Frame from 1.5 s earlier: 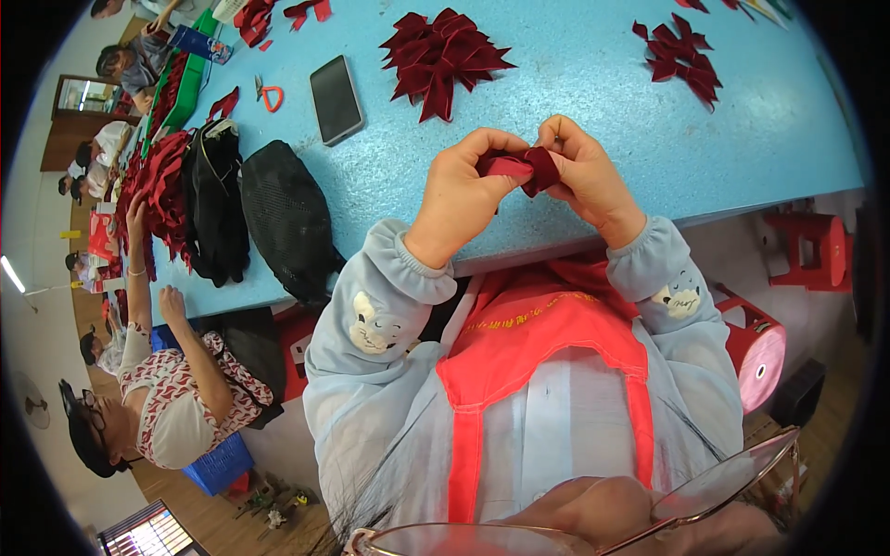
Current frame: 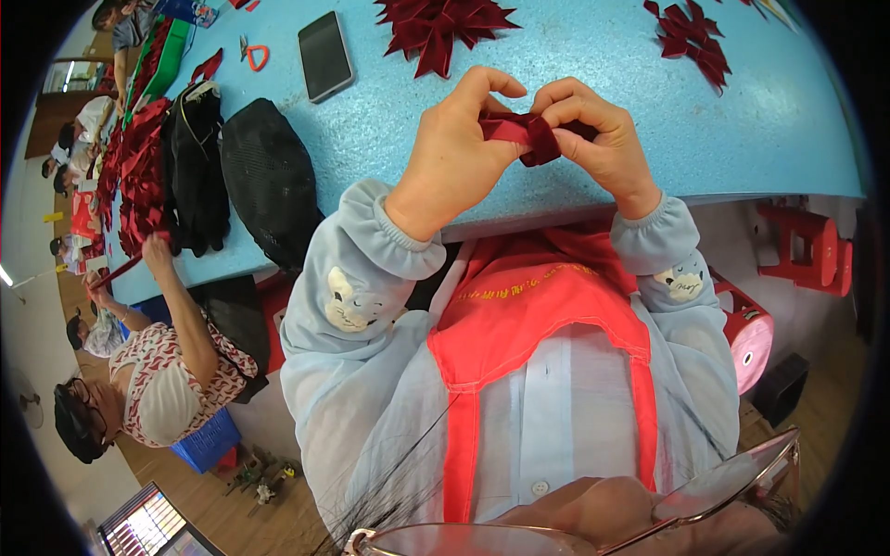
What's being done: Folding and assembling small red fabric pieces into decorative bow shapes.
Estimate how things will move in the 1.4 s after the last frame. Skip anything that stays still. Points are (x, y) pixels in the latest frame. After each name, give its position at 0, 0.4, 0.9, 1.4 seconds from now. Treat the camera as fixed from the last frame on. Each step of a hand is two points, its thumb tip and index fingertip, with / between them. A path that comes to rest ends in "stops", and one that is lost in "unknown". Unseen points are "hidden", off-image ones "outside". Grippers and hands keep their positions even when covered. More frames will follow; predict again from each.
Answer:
dark red velvet ribbon bow: (530, 136) (535, 140) (541, 138) (551, 142)
left hand: (524, 141)/(517, 97) (533, 144)/(524, 96) (538, 148)/(533, 106) (532, 125)/(531, 104)
right hand: (551, 141)/(546, 129) (557, 144)/(557, 138) (556, 136)/(558, 136) (571, 132)/(566, 135)

